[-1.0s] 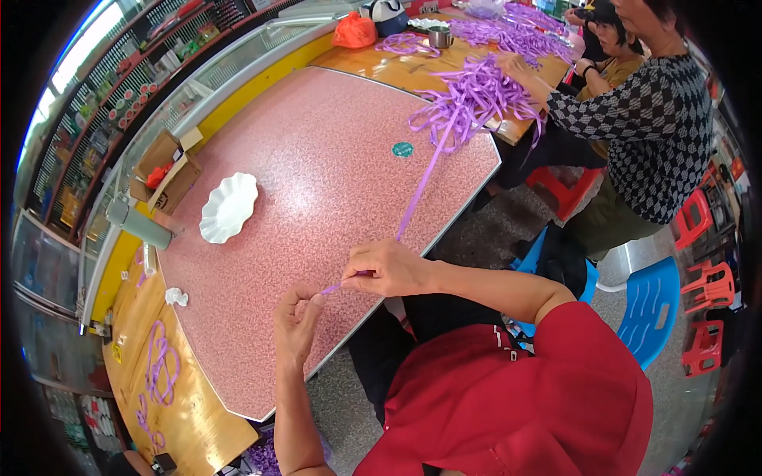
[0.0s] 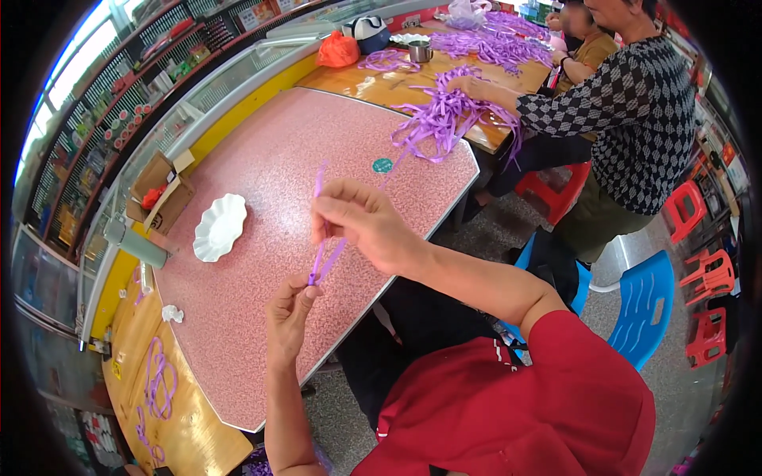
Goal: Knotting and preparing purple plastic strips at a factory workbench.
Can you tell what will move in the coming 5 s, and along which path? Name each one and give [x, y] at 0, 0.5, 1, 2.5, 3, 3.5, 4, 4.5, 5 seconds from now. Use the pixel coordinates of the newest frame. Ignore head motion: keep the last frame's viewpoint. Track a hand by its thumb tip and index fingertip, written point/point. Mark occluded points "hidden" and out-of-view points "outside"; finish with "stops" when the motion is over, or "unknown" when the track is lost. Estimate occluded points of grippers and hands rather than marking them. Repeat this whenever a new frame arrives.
long purple plastic strip: [333, 256] [339, 234] [320, 212] [333, 265] [331, 257] [338, 227] [329, 238] [326, 238] [311, 241]
left hand: [313, 290]/[316, 281] [300, 303]/[301, 303] [299, 313]/[296, 316] [216, 350]/[222, 356] [272, 287]/[274, 290] [269, 274]/[272, 277] [266, 270]/[268, 276] [259, 284]/[260, 288] [234, 327]/[234, 329]
right hand: [323, 206]/[315, 211] [399, 173]/[395, 180] [394, 194]/[391, 201] [454, 138]/[447, 127] [322, 230]/[309, 224] [328, 266]/[315, 275] [320, 271]/[317, 282] [333, 266]/[331, 279] [386, 167]/[386, 175]

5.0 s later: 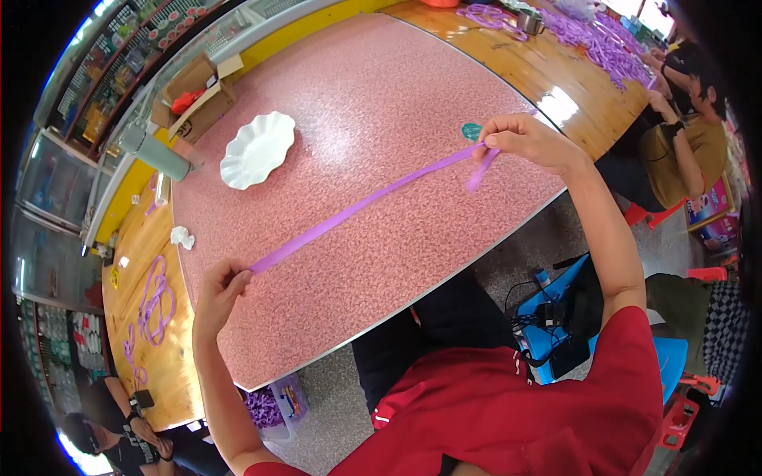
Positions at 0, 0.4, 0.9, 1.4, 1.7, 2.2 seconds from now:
long purple plastic strip: [369, 200] [378, 192] [370, 200] [393, 188] [404, 187] [417, 181]
left hand: [248, 274]/[248, 276] [244, 268]/[244, 270] [307, 251]/[308, 254] [293, 234]/[295, 234] [347, 130]/[344, 109] [354, 258]/[352, 261]
right hand: [486, 142]/[480, 149] [515, 127]/[514, 135] [388, 198]/[372, 188] [424, 179]/[424, 183] [451, 166]/[450, 169] [368, 244]/[365, 238]

